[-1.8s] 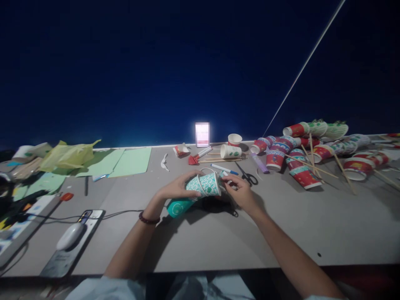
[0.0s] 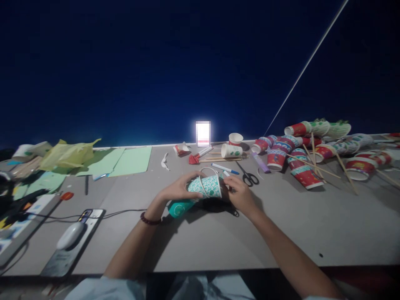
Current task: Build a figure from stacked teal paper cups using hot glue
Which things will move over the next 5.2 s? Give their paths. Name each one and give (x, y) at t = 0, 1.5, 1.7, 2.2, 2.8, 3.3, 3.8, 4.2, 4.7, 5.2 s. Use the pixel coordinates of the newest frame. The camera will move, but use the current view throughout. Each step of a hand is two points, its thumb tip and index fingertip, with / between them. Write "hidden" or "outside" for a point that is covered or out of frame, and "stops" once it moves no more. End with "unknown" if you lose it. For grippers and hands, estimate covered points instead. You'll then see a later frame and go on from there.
right hand: (224, 185)/(219, 186) (221, 187)/(227, 177) (222, 185)/(227, 177) (223, 183)/(227, 176) (223, 184)/(227, 176) (223, 183)/(227, 176) (222, 185)/(226, 175) (224, 183)/(228, 173) (238, 177)/(233, 173) (225, 182)/(223, 183)

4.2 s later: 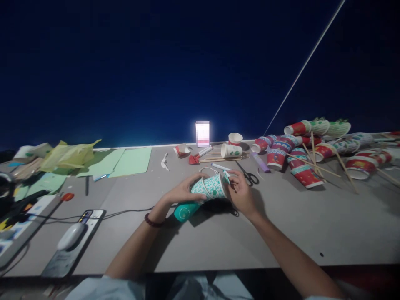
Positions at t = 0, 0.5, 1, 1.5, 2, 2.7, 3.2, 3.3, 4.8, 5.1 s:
left hand: (207, 198)/(210, 179) (201, 193)/(205, 174) (206, 202)/(211, 180) (207, 203)/(211, 180) (207, 203)/(211, 181) (206, 194)/(207, 176) (202, 182)/(203, 173) (202, 182)/(203, 173) (207, 198)/(213, 181) (203, 186)/(210, 179)
right hand: (224, 183)/(228, 173) (238, 177)/(233, 173) (225, 182)/(223, 183) (223, 183)/(223, 184) (223, 184)/(223, 185) (227, 180)/(224, 178) (231, 179)/(229, 184) (231, 178)/(229, 183) (219, 188)/(219, 185) (223, 182)/(223, 178)

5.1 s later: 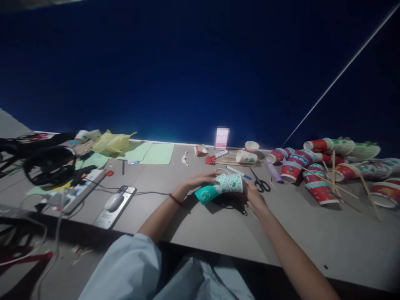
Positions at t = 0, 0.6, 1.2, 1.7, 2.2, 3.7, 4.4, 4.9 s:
stacked teal paper cup figure: (220, 186) (219, 184) (221, 187) (216, 184) (214, 185) (200, 175) stops
white earbud case: (113, 202) (113, 202) (113, 202) (113, 202) (113, 202) (113, 202) (103, 202) (101, 202)
left hand: (218, 181)/(224, 177) (208, 194)/(206, 182) (209, 199)/(207, 185) (204, 191)/(200, 181) (203, 191)/(201, 182) (183, 184)/(177, 175) (110, 198)/(105, 198) (126, 204)/(112, 203)
right hand: (235, 182)/(235, 179) (232, 186)/(234, 181) (234, 191)/(235, 182) (234, 185)/(234, 181) (233, 186)/(233, 185) (240, 184)/(239, 185) (237, 182)/(235, 189) (238, 184)/(237, 186)

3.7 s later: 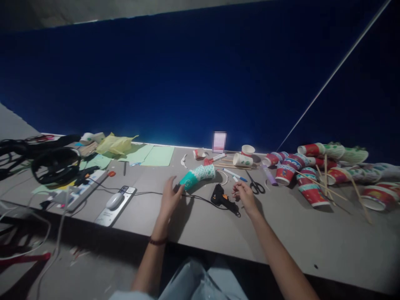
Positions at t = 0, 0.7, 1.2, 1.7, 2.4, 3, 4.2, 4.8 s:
smartphone: (116, 206) (116, 206) (116, 206) (109, 209) (94, 214) (138, 190) (141, 192) (128, 178)
white earbud case: (114, 201) (104, 201) (103, 200) (100, 201) stops
left hand: (181, 184)/(175, 176) (111, 197)/(106, 197) (126, 203)/(113, 202) unknown

